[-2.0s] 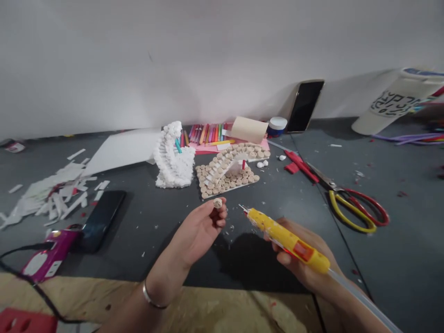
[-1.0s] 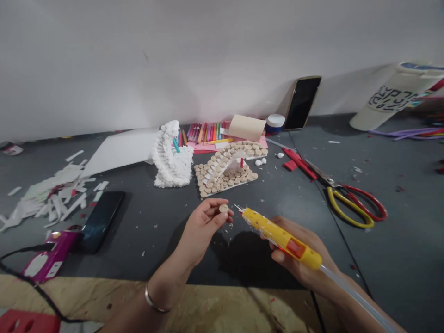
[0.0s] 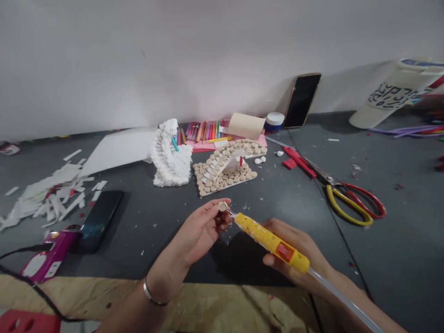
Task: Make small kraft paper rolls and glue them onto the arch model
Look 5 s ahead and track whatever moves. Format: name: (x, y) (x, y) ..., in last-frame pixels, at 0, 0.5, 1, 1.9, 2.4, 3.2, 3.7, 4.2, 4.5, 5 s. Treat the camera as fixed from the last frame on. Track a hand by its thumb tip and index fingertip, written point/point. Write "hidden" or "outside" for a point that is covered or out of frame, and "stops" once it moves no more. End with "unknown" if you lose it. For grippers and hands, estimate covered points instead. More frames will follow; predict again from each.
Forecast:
yellow hot glue gun: (272, 242) (274, 242) (273, 243) (270, 245) (271, 244) (289, 210) (303, 196) (307, 193) stops
small kraft paper coil: (223, 206) (224, 209) (222, 210) (226, 212) (226, 212) (217, 204) (217, 198) (241, 196) (243, 199) (252, 195)
left hand: (222, 205)/(228, 202) (228, 209)/(227, 205) (225, 218)/(224, 205) (222, 219)/(228, 207) (222, 219)/(228, 207) (219, 208)/(213, 198) (214, 201)/(208, 186) (237, 200)/(221, 176) (241, 202)/(225, 180) (221, 219)/(223, 208)
right hand: (264, 260)/(265, 250) (267, 261)/(267, 249) (265, 260)/(263, 249) (256, 256)/(270, 252) (254, 252)/(274, 253) (277, 219)/(288, 218) (311, 204)/(306, 186) (251, 192)/(248, 199) (247, 196)/(249, 201) (254, 193)/(252, 192)

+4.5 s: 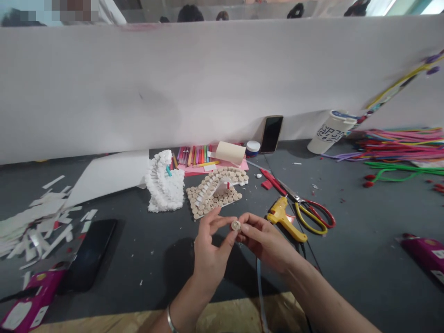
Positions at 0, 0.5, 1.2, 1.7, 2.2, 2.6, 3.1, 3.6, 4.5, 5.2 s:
small kraft paper coil: (236, 226) (242, 220) (247, 212) (253, 181) (251, 191) (249, 200) (245, 210) (243, 214) hidden hidden
kraft coil-covered arch model: (216, 191) (216, 191) (216, 191) (216, 191) (213, 194) (210, 197) (207, 201) (214, 209) (230, 218) (230, 219)
left hand: (234, 228)/(220, 210) (218, 242)/(219, 231) (228, 232)/(231, 227) (229, 223)/(230, 217) (227, 212)/(228, 208) (221, 221)/(221, 221) (209, 217)/(215, 217) (217, 225)/(219, 221) (227, 236)/(231, 232) (230, 241)/(237, 245)
right hand: (239, 225)/(240, 226) (244, 219)/(242, 216) (248, 209)/(248, 214) (254, 178)/(257, 181) unknown

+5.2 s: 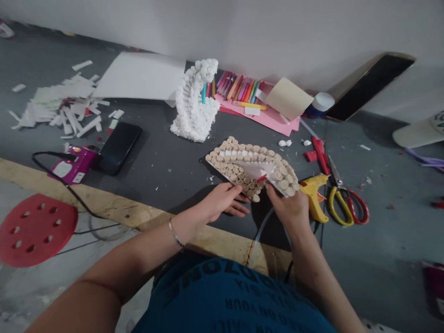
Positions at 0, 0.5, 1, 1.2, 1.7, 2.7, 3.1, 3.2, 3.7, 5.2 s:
kraft coil-covered arch model: (250, 168) (249, 166) (250, 159) (247, 158) (246, 157) (245, 157) (245, 157) (244, 157) (244, 157) (245, 162)
left hand: (244, 186)/(248, 192) (246, 197)/(248, 197) (255, 182)/(247, 181) (252, 180)/(249, 174) (251, 182)/(248, 176) (252, 183)/(249, 176) (252, 183)/(252, 172) (251, 183)/(251, 173) (250, 182)/(250, 175) (251, 190)/(245, 184)
right hand: (268, 184)/(266, 177) (268, 184)/(268, 184) (287, 176)/(282, 176) (283, 175)/(280, 174) (280, 173)/(278, 172) (275, 174)/(271, 178) (276, 176)/(273, 178) (275, 176)/(271, 178) (275, 174)/(271, 178) (273, 178)/(269, 183)

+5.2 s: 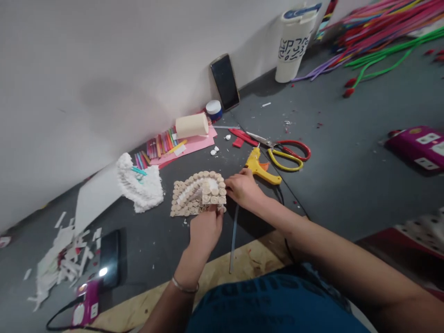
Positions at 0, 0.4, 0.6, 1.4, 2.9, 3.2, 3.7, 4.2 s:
kraft coil-covered arch model: (199, 194) (201, 195) (204, 195) (210, 193) (204, 196) (198, 193) (197, 190) (189, 173)
left hand: (219, 211)/(216, 207) (221, 214)/(219, 205) (198, 218)/(202, 218) (178, 205)/(180, 196) (173, 201)/(172, 193) (167, 198)/(167, 192) (167, 190)/(170, 187) (167, 192)/(168, 187)
right hand: (225, 189)/(228, 193) (233, 190)/(233, 193) (235, 189)/(236, 190) (231, 192)/(234, 187) (236, 192)/(240, 198) (230, 188)/(232, 191) (229, 185)/(229, 189) (223, 172)/(218, 174)

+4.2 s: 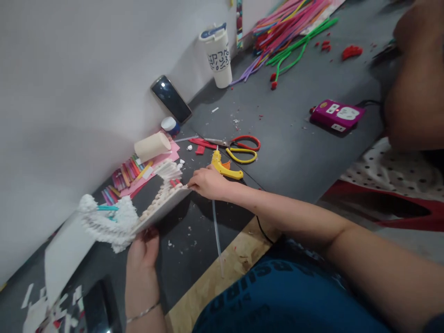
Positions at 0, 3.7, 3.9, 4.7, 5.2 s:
kraft coil-covered arch model: (162, 196) (161, 212) (168, 212) (177, 209) (164, 197)
right hand: (193, 186)/(190, 189) (168, 185)/(179, 189) (173, 189)/(182, 190) unknown

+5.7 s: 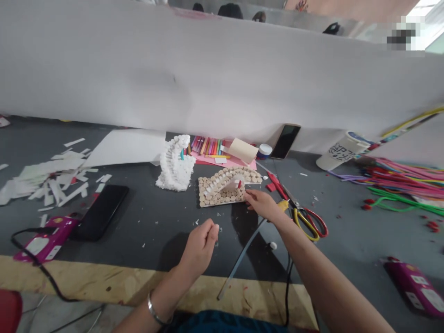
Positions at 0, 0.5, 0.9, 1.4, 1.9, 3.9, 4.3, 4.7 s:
large roll of kraft paper: (243, 151) (243, 151) (243, 151) (243, 151) (243, 151) (257, 279) (260, 275) (265, 279)
left hand: (218, 225)/(212, 241) (237, 228)/(233, 237) (230, 226)/(228, 232) (247, 225)/(239, 239) (252, 224)/(243, 233) (238, 240)/(240, 248) (223, 223)/(211, 239) (223, 221)/(213, 235)
right hand: (243, 195)/(241, 195) (279, 198)/(275, 199) (269, 175)/(266, 173) (256, 177)/(254, 174) (270, 179)/(269, 180) unknown

